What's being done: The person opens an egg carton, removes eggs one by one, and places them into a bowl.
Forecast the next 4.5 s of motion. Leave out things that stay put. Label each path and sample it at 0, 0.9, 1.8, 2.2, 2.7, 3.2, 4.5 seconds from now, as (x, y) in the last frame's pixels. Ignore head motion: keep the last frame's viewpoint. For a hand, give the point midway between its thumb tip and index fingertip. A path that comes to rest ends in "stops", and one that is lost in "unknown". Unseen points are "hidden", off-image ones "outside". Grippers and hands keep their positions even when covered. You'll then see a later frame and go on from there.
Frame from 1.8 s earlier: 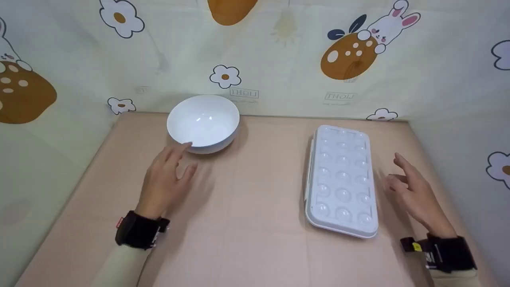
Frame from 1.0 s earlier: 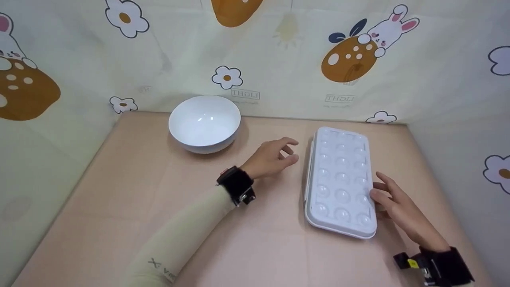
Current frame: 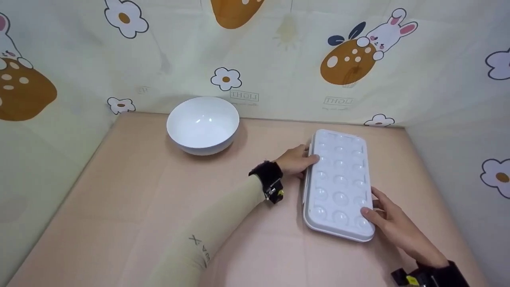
white plastic egg carton: (339, 184) (324, 172) (315, 171) (317, 172) (318, 171) (318, 171) (322, 161)
left hand: (311, 154) (286, 158) (269, 165) (260, 138) (273, 135) (274, 137) (270, 152)
right hand: (361, 199) (352, 173) (344, 163) (363, 167) (378, 183) (364, 194) (369, 158)

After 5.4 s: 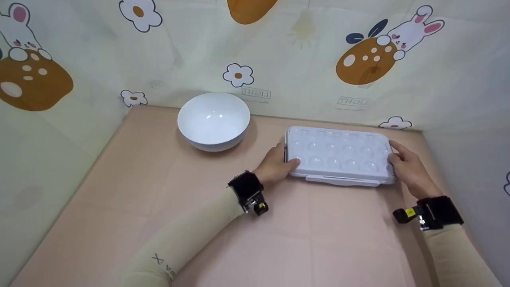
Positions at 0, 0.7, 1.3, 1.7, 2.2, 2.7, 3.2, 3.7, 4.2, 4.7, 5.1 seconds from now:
white bowl: (214, 121) (214, 121) (214, 121) (214, 121) (213, 122) (216, 124) (231, 136) (233, 141) stops
left hand: (288, 151) (289, 151) (231, 114) (181, 113) (179, 123) (180, 125) (193, 133) (196, 139) (195, 140) (199, 129) (260, 137)
right hand: (388, 148) (390, 150) (359, 134) (298, 134) (270, 140) (255, 146) (258, 145) (260, 151) (260, 153) (277, 160) (336, 160)

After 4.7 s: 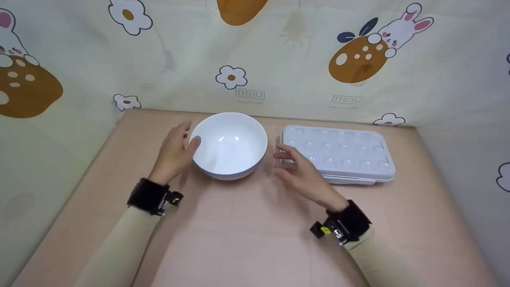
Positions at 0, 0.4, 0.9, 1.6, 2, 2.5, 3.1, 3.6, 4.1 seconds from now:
left hand: (194, 132) (255, 138) (306, 168) (310, 163) (313, 161) (314, 162) (315, 161) (314, 165) (292, 162)
right hand: (272, 161) (331, 158) (349, 168) (351, 174) (352, 168) (352, 166) (351, 168) (352, 168) (362, 172)

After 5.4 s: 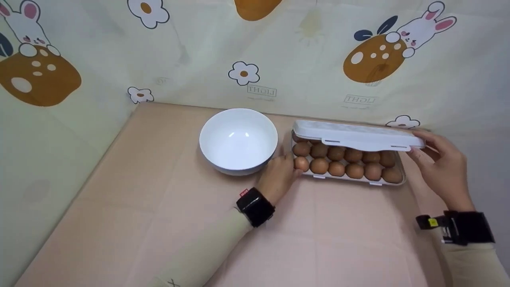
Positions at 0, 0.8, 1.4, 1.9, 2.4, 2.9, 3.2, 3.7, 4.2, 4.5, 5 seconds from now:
white plastic egg carton: (349, 151) (349, 143) stops
left hand: (294, 164) (295, 167) (294, 167) (294, 167) (292, 171) (292, 171) (292, 168) (279, 148) (250, 139) (250, 141) (252, 143)
right hand: (408, 142) (416, 109) (410, 106) (401, 110) (397, 118) (397, 123) (404, 122) (379, 133) (332, 155) (311, 168) (297, 168)

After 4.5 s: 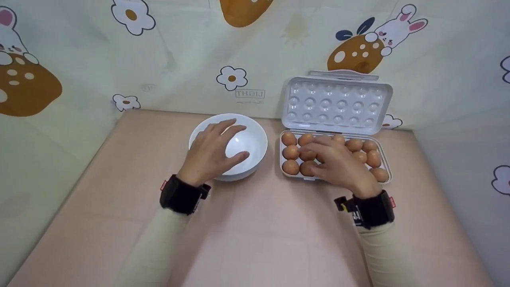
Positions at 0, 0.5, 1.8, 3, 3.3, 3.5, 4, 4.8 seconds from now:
brown egg: (290, 167) (290, 167) (291, 150) (266, 148) (248, 138) (241, 135) (229, 143) (217, 154)
left hand: (242, 143) (244, 145) (262, 146) (267, 150) (249, 141) (242, 139) (228, 146) (215, 155)
right hand: (302, 167) (289, 167) (291, 150) (287, 149) (298, 147) (300, 147) (302, 152) (302, 153)

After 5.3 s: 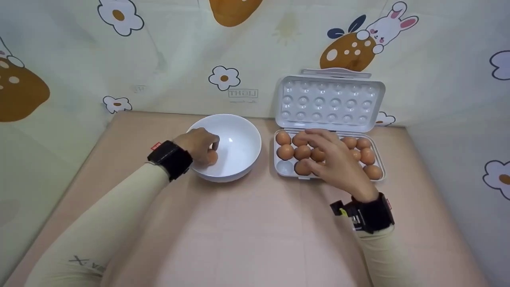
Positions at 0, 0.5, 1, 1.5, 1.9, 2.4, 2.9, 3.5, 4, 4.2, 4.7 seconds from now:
brown egg: (209, 157) (221, 167) stops
brown egg: (302, 168) (302, 168) (302, 168) (302, 168) (302, 168) (303, 168) (302, 167) (301, 151) (288, 150) (286, 152) (283, 152)
left hand: (208, 157) (215, 154) (249, 142) (275, 150) (282, 160) (284, 165) (283, 164) (283, 154) stops
right hand: (297, 153) (297, 152) (301, 154) (299, 163) (298, 165) (298, 166) (298, 168) (296, 149) (289, 147) (287, 149) (285, 151)

